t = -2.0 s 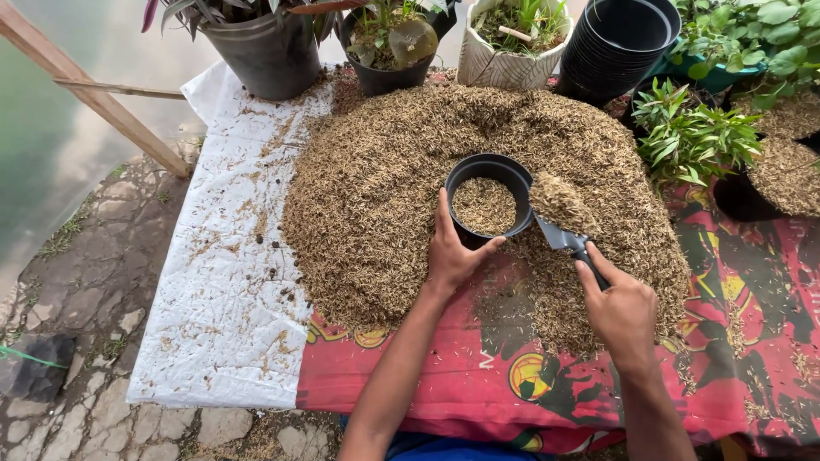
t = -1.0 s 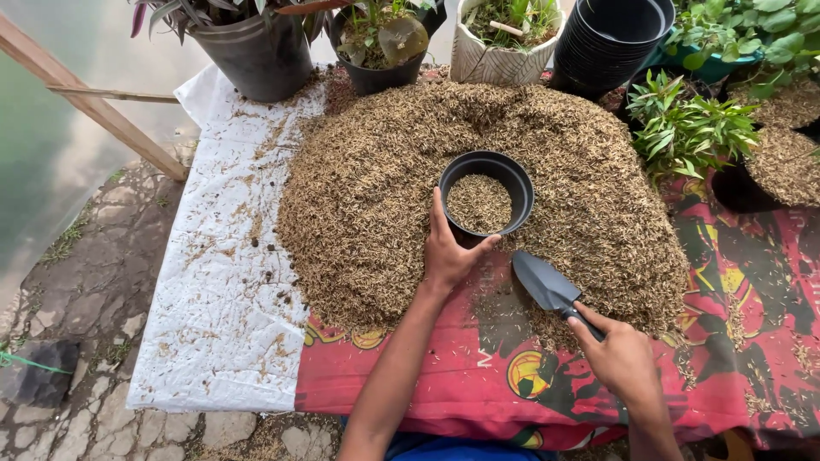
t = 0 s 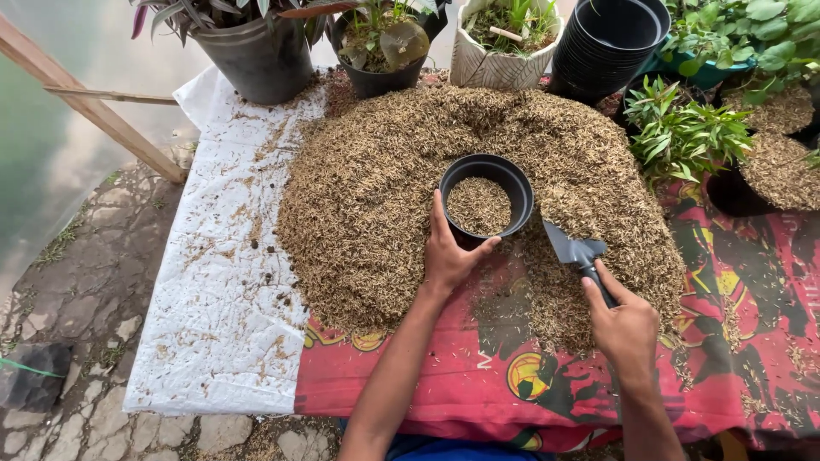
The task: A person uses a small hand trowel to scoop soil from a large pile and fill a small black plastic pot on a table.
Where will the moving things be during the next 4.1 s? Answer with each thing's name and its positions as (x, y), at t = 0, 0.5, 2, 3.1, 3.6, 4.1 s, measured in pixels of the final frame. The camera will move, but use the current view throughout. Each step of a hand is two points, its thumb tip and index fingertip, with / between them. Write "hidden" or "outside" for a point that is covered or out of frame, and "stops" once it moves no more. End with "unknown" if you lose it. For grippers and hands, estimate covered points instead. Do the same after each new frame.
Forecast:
small dark hand trowel: (577, 252) (530, 200) (500, 216) (519, 215) (527, 215) (503, 215)
right hand: (583, 288)/(593, 269) (553, 236)/(548, 214) (525, 236)/(520, 221) (541, 222)/(545, 221) (553, 221)/(554, 218) (529, 226)/(530, 221)

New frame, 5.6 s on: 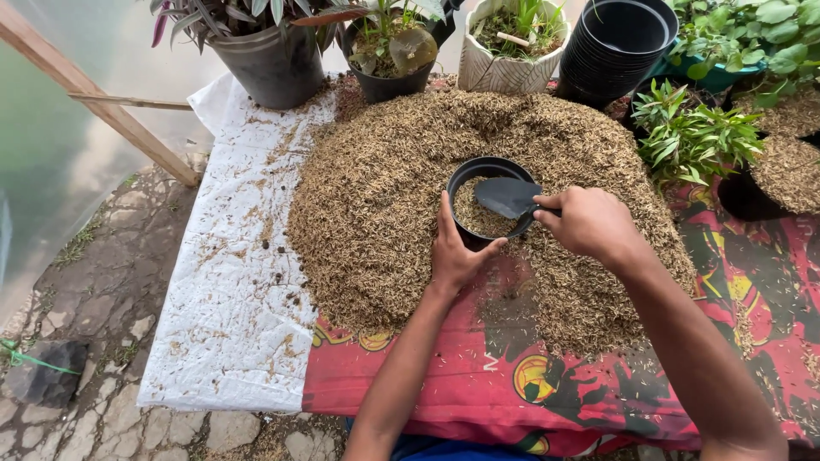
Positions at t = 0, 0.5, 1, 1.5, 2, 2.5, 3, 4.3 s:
small dark hand trowel: (515, 199) (528, 204) (534, 209) (522, 222) (525, 207) (507, 212) (563, 219) (532, 257)
right hand: (533, 221)/(532, 209) (543, 221)/(549, 219) (557, 219)/(566, 218) (544, 230)/(550, 228) (545, 222)/(549, 219) (528, 236)/(527, 227) (588, 248)/(584, 229) (542, 290)/(542, 272)

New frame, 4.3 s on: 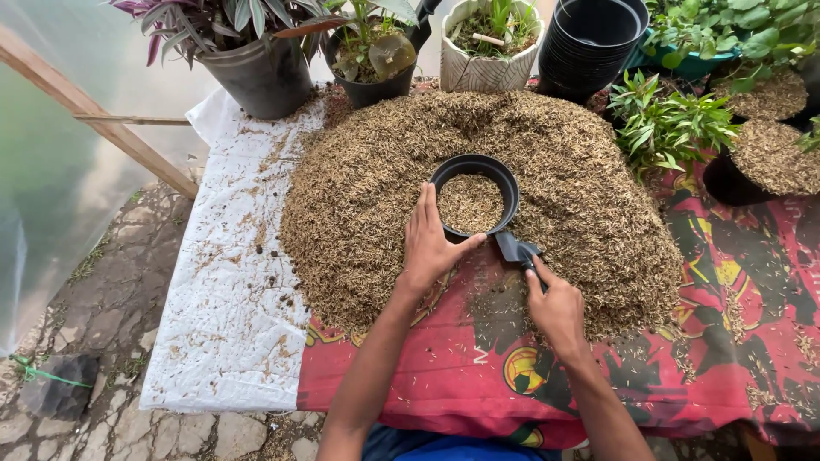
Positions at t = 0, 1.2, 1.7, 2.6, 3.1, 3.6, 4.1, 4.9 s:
small dark hand trowel: (518, 251) (516, 204) (504, 213) (502, 207) (509, 212) (497, 220) (516, 222) (519, 275)
left hand: (489, 244)/(433, 184) (495, 242)/(431, 168) (498, 245)/(433, 165) (500, 246)/(429, 174) (498, 242)/(432, 175) (492, 246)/(430, 178) (495, 246)/(429, 179) (497, 236)/(426, 173)
right hand: (528, 282)/(529, 266) (538, 231)/(534, 214) (521, 231)/(522, 224) (529, 215)/(525, 209) (526, 226)/(526, 221) (522, 227)/(522, 223) (537, 232)/(538, 227) (533, 309)/(539, 291)

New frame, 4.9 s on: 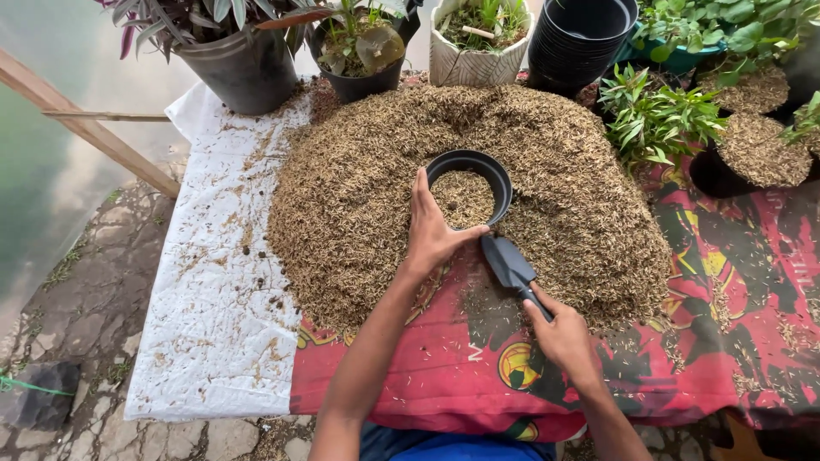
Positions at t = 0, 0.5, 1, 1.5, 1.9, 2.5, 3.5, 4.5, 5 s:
small dark hand trowel: (512, 270) (503, 236) (524, 247) (543, 228) (518, 191) (503, 200) (484, 203) (509, 199) (512, 195)
right hand: (527, 304)/(533, 285) (506, 267)/(514, 251) (533, 279)/(539, 260) (554, 260)/(562, 239) (532, 232)/(532, 213) (525, 226)/(524, 211) (511, 223)/(505, 205) (529, 215)/(531, 205) (529, 203)/(538, 197)

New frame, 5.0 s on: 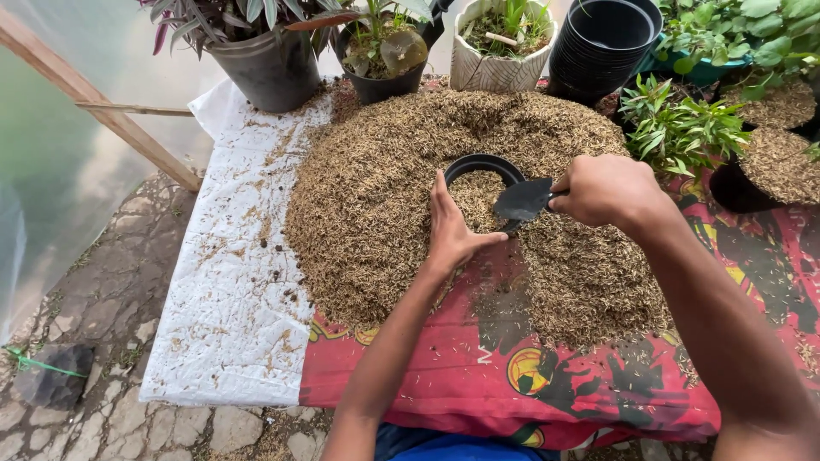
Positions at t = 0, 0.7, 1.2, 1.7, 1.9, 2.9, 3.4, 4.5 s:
small dark hand trowel: (529, 199) (502, 209) (507, 201) (520, 191) (523, 195) (501, 206) (579, 268) (555, 240)
right hand: (546, 207)/(555, 202) (526, 217)/(524, 206) (532, 215)/(529, 203) (533, 213)/(535, 204) (542, 212)/(545, 202) (520, 226)/(519, 213) (603, 304)/(609, 303) (562, 272)/(571, 268)

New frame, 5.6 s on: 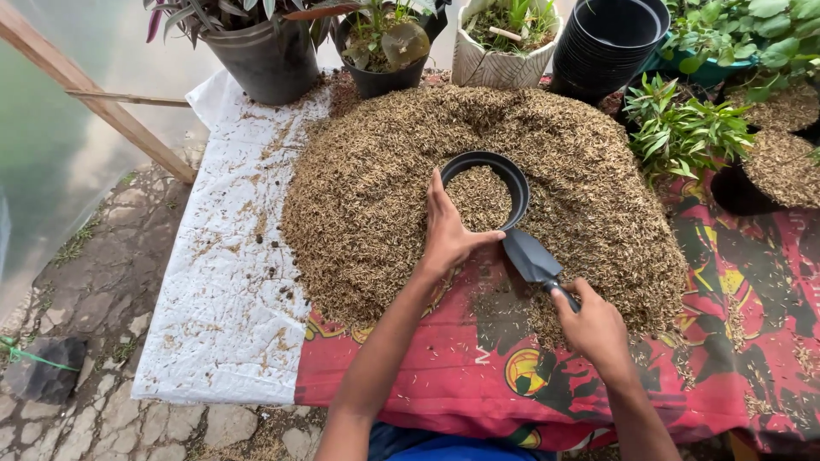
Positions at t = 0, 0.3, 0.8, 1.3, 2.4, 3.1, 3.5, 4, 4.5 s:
small dark hand trowel: (538, 264) (531, 239) (549, 234) (552, 216) (527, 200) (514, 203) (525, 209) (524, 205) (500, 200)
right hand: (554, 295)/(560, 298) (534, 269)/(540, 265) (554, 269)/(559, 263) (562, 247)/(571, 238) (547, 222)/(551, 213) (545, 218)/(544, 208) (544, 217)/(548, 211) (555, 213)/(555, 203) (526, 211)/(527, 201)

